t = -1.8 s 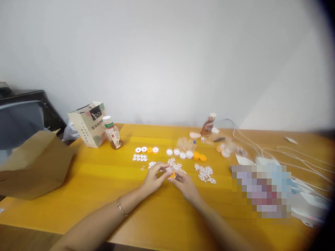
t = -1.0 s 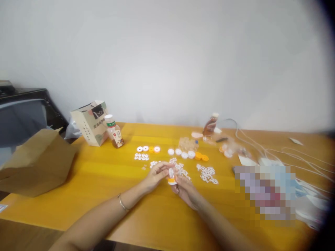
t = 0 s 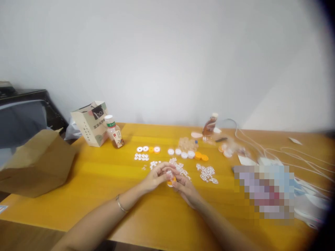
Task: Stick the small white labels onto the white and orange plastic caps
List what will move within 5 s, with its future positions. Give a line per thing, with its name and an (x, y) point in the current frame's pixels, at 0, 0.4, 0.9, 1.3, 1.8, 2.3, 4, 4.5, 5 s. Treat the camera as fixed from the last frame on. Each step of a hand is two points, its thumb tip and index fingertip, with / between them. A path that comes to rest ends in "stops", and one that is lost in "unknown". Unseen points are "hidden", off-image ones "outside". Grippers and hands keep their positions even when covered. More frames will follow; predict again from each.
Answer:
assembled orange and white cap with clear top: (171, 180) (170, 181) (172, 178) (172, 176) (174, 174) (172, 175) (198, 156) hidden hidden
left hand: (171, 175)/(175, 167) (170, 174)/(176, 168) (171, 174)/(176, 170) (170, 174)/(172, 160) (171, 176)/(173, 164) (175, 178)/(175, 174) (173, 178)/(177, 171) (181, 207)/(188, 205) (179, 205)/(186, 206)
right hand: (173, 182)/(166, 176) (174, 181)/(169, 181) (173, 181)/(168, 180) (175, 177)/(168, 174) (174, 176)/(169, 169) (178, 175)/(177, 173) (201, 154)/(201, 154) unknown

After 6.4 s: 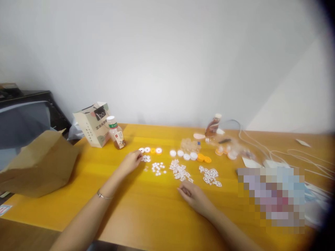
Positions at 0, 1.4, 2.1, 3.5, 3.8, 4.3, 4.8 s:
large white disc with center hole: (141, 150) (142, 150) (168, 185) stops
left hand: (144, 158)/(144, 159) (143, 151)/(142, 149) (170, 190)/(173, 183) (167, 193)/(168, 178) (149, 165)/(149, 165) (147, 166)/(148, 168) (146, 162)/(146, 165)
right hand: (180, 188)/(182, 193) (180, 188)/(182, 193) (179, 188)/(181, 193) (169, 195)/(169, 187) (170, 191)/(169, 187) stops

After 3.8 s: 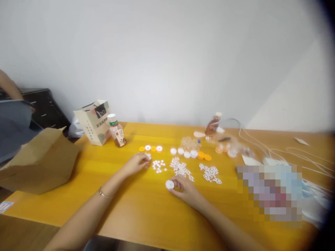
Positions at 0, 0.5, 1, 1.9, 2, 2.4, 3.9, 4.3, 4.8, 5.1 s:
left hand: (150, 162)/(150, 163) (148, 164)/(149, 165) (147, 160)/(147, 162) (170, 181)/(170, 183) (170, 182)/(170, 183) (170, 183)/(170, 184) (164, 190)/(169, 186) (170, 183)/(168, 185) (169, 178)/(170, 178) (169, 179)/(171, 179)
right hand: (171, 188)/(170, 184) (171, 188)/(170, 184) (171, 188)/(169, 184) (170, 188)/(169, 184) (170, 188)/(169, 185) (170, 188)/(169, 185) (172, 189)/(169, 186) (172, 191)/(167, 187) (172, 183)/(169, 176) (172, 183)/(171, 176)

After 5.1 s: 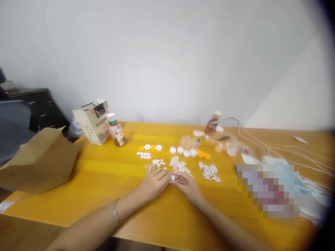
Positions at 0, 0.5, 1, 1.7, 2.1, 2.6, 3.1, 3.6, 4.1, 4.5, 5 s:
left hand: (168, 178)/(170, 178) (169, 179)/(171, 177) (158, 165)/(160, 163) (165, 173)/(167, 173) (166, 172)/(165, 173) (165, 172)/(164, 174) (169, 179)/(171, 177) (169, 180)/(173, 179) (160, 169)/(163, 167) (161, 170)/(161, 171) (165, 173)/(167, 172)

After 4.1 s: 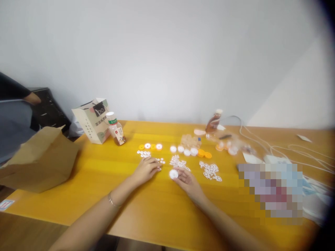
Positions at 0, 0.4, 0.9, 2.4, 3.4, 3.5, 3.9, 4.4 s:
left hand: (160, 169)/(163, 166) (161, 169)/(161, 170) (165, 172)/(167, 171) (168, 177)/(174, 172) (169, 179)/(177, 173) (170, 179)/(177, 173) (166, 171)/(171, 165) (172, 153)/(174, 149)

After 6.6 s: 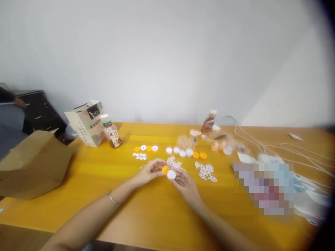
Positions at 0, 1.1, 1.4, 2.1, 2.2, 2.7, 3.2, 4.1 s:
large white disc with center hole: (171, 174) (171, 179) (171, 181) (170, 178) (170, 178) (170, 176) (170, 177) (169, 181)
orange plastic cap: (165, 170) (168, 179) (169, 181) (167, 179) (167, 179) (155, 179) hidden hidden
left hand: (164, 174)/(166, 164) (167, 183)/(174, 174) (168, 185)/(172, 175) (168, 183)/(171, 174) (169, 182)/(171, 174) (157, 182)/(162, 177) (167, 178)/(170, 174) (163, 181)/(166, 179)
right hand: (171, 179)/(172, 170) (170, 183)/(170, 175) (171, 184)/(174, 173) (168, 183)/(168, 177) (168, 183)/(168, 176) (170, 180)/(171, 172) (170, 182)/(170, 173) (169, 183)/(170, 179)

